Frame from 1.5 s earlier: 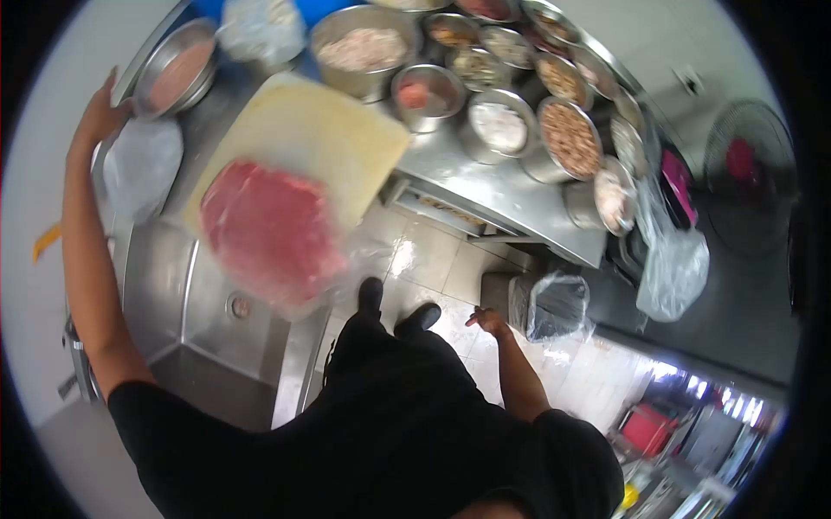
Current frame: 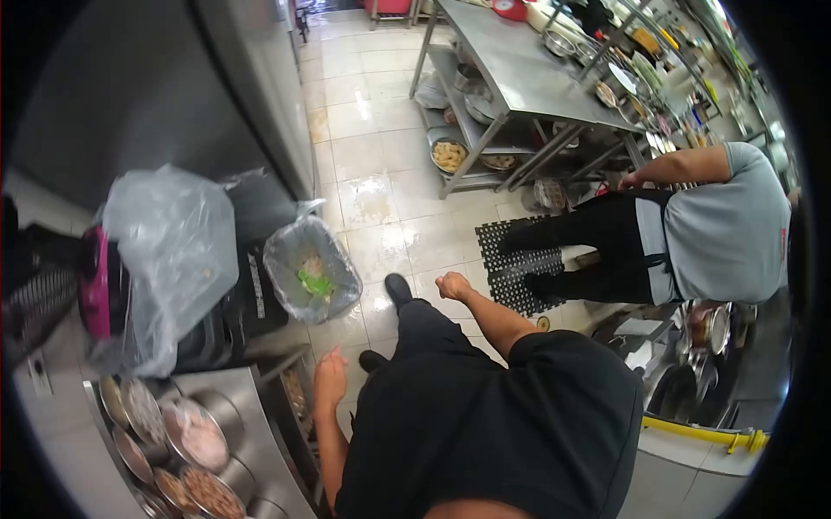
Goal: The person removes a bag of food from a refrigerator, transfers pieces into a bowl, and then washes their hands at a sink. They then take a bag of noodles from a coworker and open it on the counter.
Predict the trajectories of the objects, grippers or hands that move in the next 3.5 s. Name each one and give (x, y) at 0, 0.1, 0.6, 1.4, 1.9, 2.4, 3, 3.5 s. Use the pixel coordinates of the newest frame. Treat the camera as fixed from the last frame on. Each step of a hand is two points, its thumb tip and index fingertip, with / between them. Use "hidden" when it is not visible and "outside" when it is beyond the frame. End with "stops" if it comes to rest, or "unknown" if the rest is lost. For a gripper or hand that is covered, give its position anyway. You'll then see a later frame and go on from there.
gray steel freezer door: (266, 91) (266, 91) (266, 91) (266, 91) (266, 91) (266, 91) (171, 39) (203, 62)
left hand: (335, 357)/(336, 349) (340, 340)/(340, 331) (399, 194)/(388, 181) (397, 73)/(396, 72) (344, 50)/(341, 45) (345, 67)/(331, 78) (373, 96)/(366, 113) (366, 84)/(356, 96)
right hand: (439, 282)/(446, 292) (444, 279)/(450, 286) (474, 219)/(469, 217) (439, 120)/(440, 134) (390, 67)/(390, 68) outside outside outside/(314, 0)

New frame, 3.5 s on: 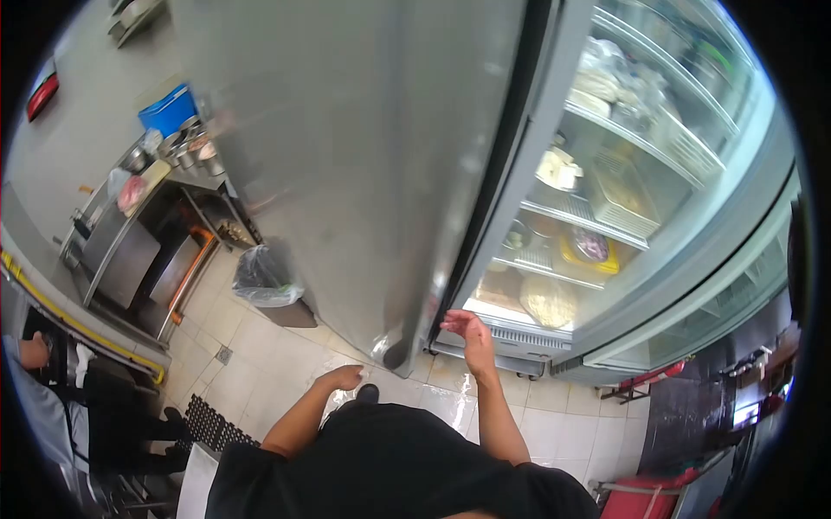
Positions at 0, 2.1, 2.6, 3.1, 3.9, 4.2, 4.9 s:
gray steel freezer door: (357, 169) hidden hidden (200, 236) (218, 259) (214, 256) (208, 253)

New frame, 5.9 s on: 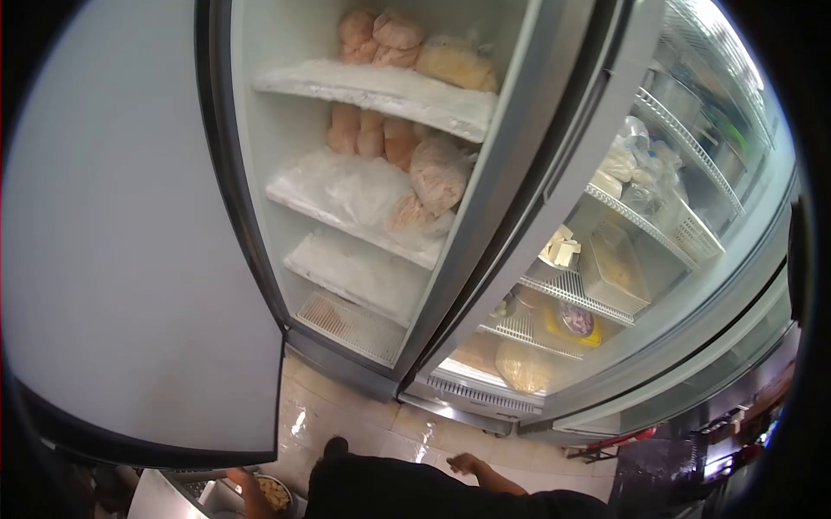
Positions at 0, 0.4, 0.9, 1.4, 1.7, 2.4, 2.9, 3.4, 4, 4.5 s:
gray steel freezer door: (136, 259) (188, 272) hidden hidden hidden hidden hidden (393, 426) stops
left hand: (230, 455)/(234, 454) (292, 447)/(295, 448) (476, 428)/(471, 422) (557, 456)/(561, 450) outside unknown
right hand: (445, 462)/(445, 468) (485, 474)/(474, 487) (513, 493)/(507, 499) outside outside unknown

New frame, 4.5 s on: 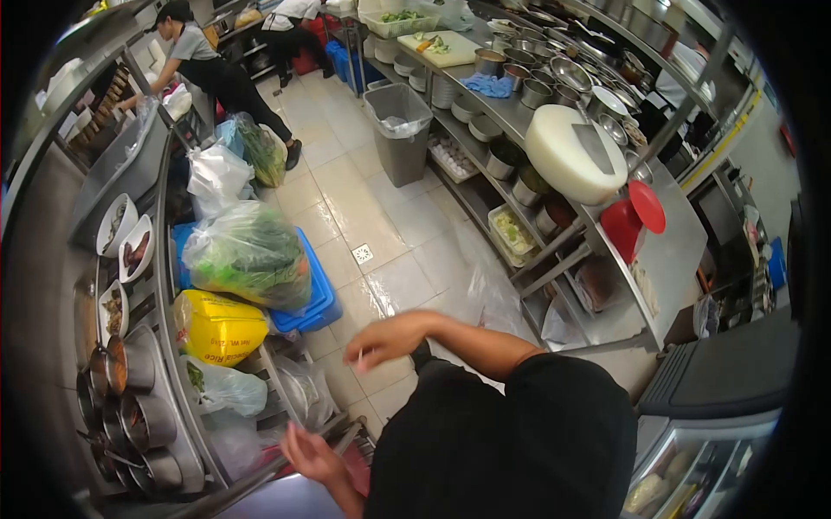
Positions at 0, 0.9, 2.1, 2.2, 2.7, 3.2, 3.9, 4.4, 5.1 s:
small steel bowl: hidden hidden hidden hidden hidden (609, 117) (609, 117) (637, 156) (638, 153)
left hand: (310, 434)/(291, 423) (214, 54)/(226, 55) outside outside outside outside (406, 12)/(418, 19) (449, 33)/(455, 40) (481, 59)/(489, 57)
right hand: (363, 372)/(354, 364) outside outside outside outside outside (547, 10)/(552, 16) (634, 154)/(637, 159) (633, 145)/(637, 151)

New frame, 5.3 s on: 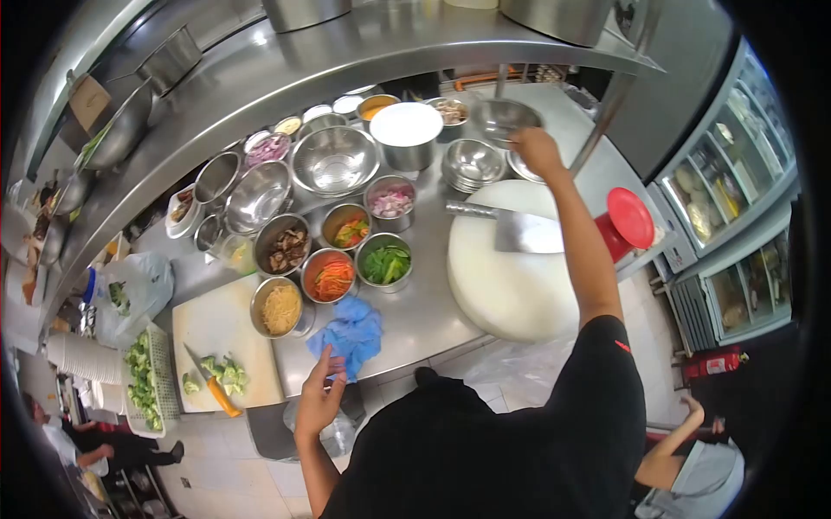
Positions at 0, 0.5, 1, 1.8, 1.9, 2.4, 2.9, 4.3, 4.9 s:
glass refrigerator door: (725, 158) (725, 158) (725, 158) (725, 158) (725, 158) (725, 158) (725, 158) (747, 190) (768, 212)
small steel bowl: (506, 122) (312, 310) (412, 408) (608, 457) (612, 458) (647, 417) (670, 356) (649, 303) (651, 290)
left hand: (344, 376)/(329, 345) (303, 378)/(309, 352) (397, 438)/(399, 427) (605, 462)/(599, 464) (611, 457)/(603, 464) (650, 410)/(643, 423) (673, 349)/(668, 364) (655, 307)/(656, 313) (656, 292)/(655, 300)
right hand: (513, 149)/(512, 144) (372, 336)/(356, 335) (490, 433)/(482, 419) (622, 487)/(619, 487) (637, 490)/(631, 487) (648, 446)/(639, 448) (676, 398)/(673, 403) (685, 238)/(683, 233) (693, 284)/(694, 282)

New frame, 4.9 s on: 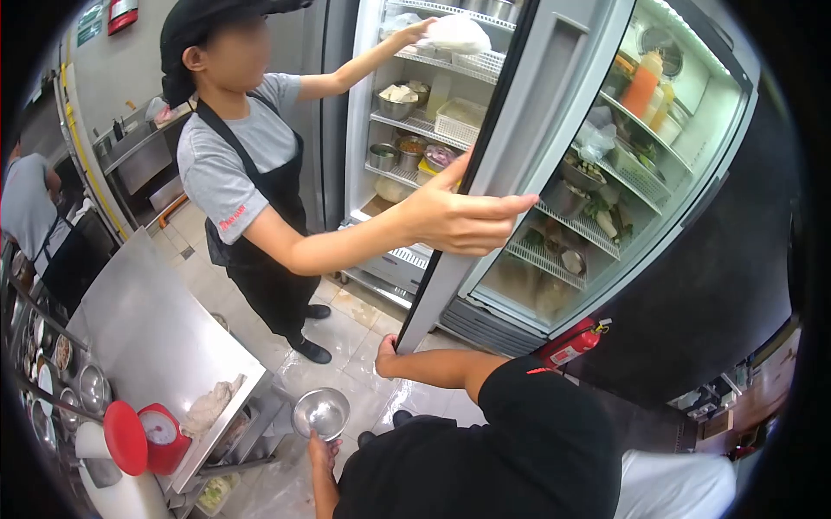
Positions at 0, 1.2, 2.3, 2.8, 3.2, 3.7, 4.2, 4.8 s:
glass refrigerator door: (500, 156) (464, 165) stops
small steel bowl: (321, 414) (337, 378) (348, 316) (337, 312) (202, 341) (145, 358) (121, 356) (121, 356)
bag of yellow noodles: (428, 225) (428, 225) (429, 232) (407, 236) (358, 253) (242, 306) (179, 353) (183, 347)
left hand: (312, 427)/(327, 428) (325, 386)/(336, 393) (338, 322)/(341, 336) (321, 331)/(330, 339) (199, 355)/(216, 353) (150, 376)/(160, 378) (168, 389)/(162, 388) (160, 325)/(152, 322)
right hand: (408, 353)/(410, 347) (412, 334)/(415, 334) (436, 222)/(440, 218) (411, 220)/(410, 221) (358, 239)/(359, 242) (230, 272)/(228, 275) (158, 327)/(156, 327) (162, 319)/(157, 317)

